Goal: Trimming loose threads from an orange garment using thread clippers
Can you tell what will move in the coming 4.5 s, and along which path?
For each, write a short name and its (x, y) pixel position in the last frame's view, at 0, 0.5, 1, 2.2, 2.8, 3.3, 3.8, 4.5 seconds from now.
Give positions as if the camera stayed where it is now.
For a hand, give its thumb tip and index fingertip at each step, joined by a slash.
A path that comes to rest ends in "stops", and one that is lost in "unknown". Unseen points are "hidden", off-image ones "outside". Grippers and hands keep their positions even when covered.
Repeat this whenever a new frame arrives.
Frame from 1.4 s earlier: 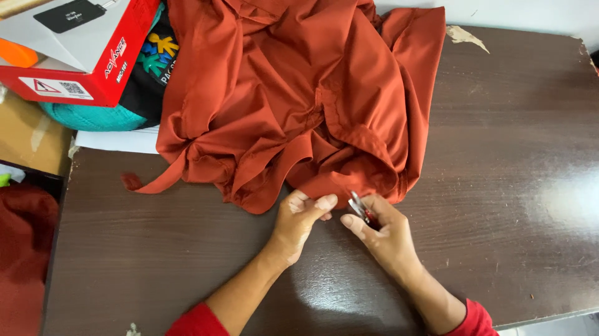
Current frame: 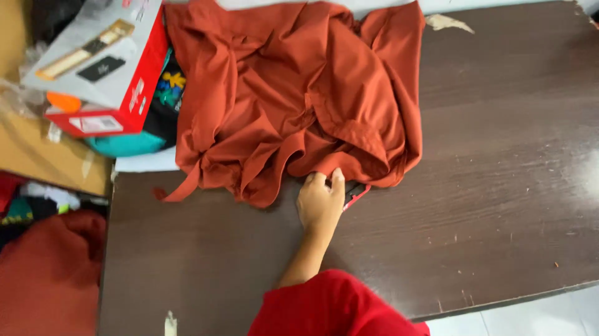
thread clippers: (356, 195) (356, 195) (356, 195) (373, 170) (389, 213) (358, 191) (381, 195) (442, 155)
left hand: (339, 170)/(329, 184) (340, 167)/(330, 179) (341, 167)/(331, 181) (333, 177)/(331, 167) (335, 175)/(334, 169) (337, 179)/(338, 178) (342, 182)/(341, 179) (287, 162)/(290, 166)

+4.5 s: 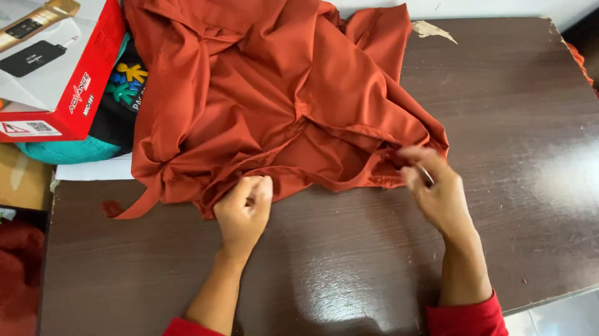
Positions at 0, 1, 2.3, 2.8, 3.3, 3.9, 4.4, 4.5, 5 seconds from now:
orange garment: (281, 103) (296, 112) (286, 111) (293, 106) (298, 107) stops
thread clippers: (425, 175) (412, 164) (340, 163) (303, 187) (302, 195) (299, 198) (299, 196) (306, 188) (310, 240)
left hand: (263, 180)/(266, 184) (234, 167)/(240, 176) (281, 195)/(298, 188) (269, 185)/(272, 205) (263, 183)/(263, 215) (264, 182)/(261, 211) (268, 186)/(278, 200) (271, 186)/(275, 206) (272, 181)/(273, 204)
right hand: (402, 177)/(395, 163) (396, 168)/(396, 162) (314, 168)/(314, 176) (295, 194)/(301, 187) (294, 200)/(301, 187) (290, 205)/(299, 191) (295, 198)/(300, 187) (294, 196)/(304, 183) (299, 244)/(303, 248)

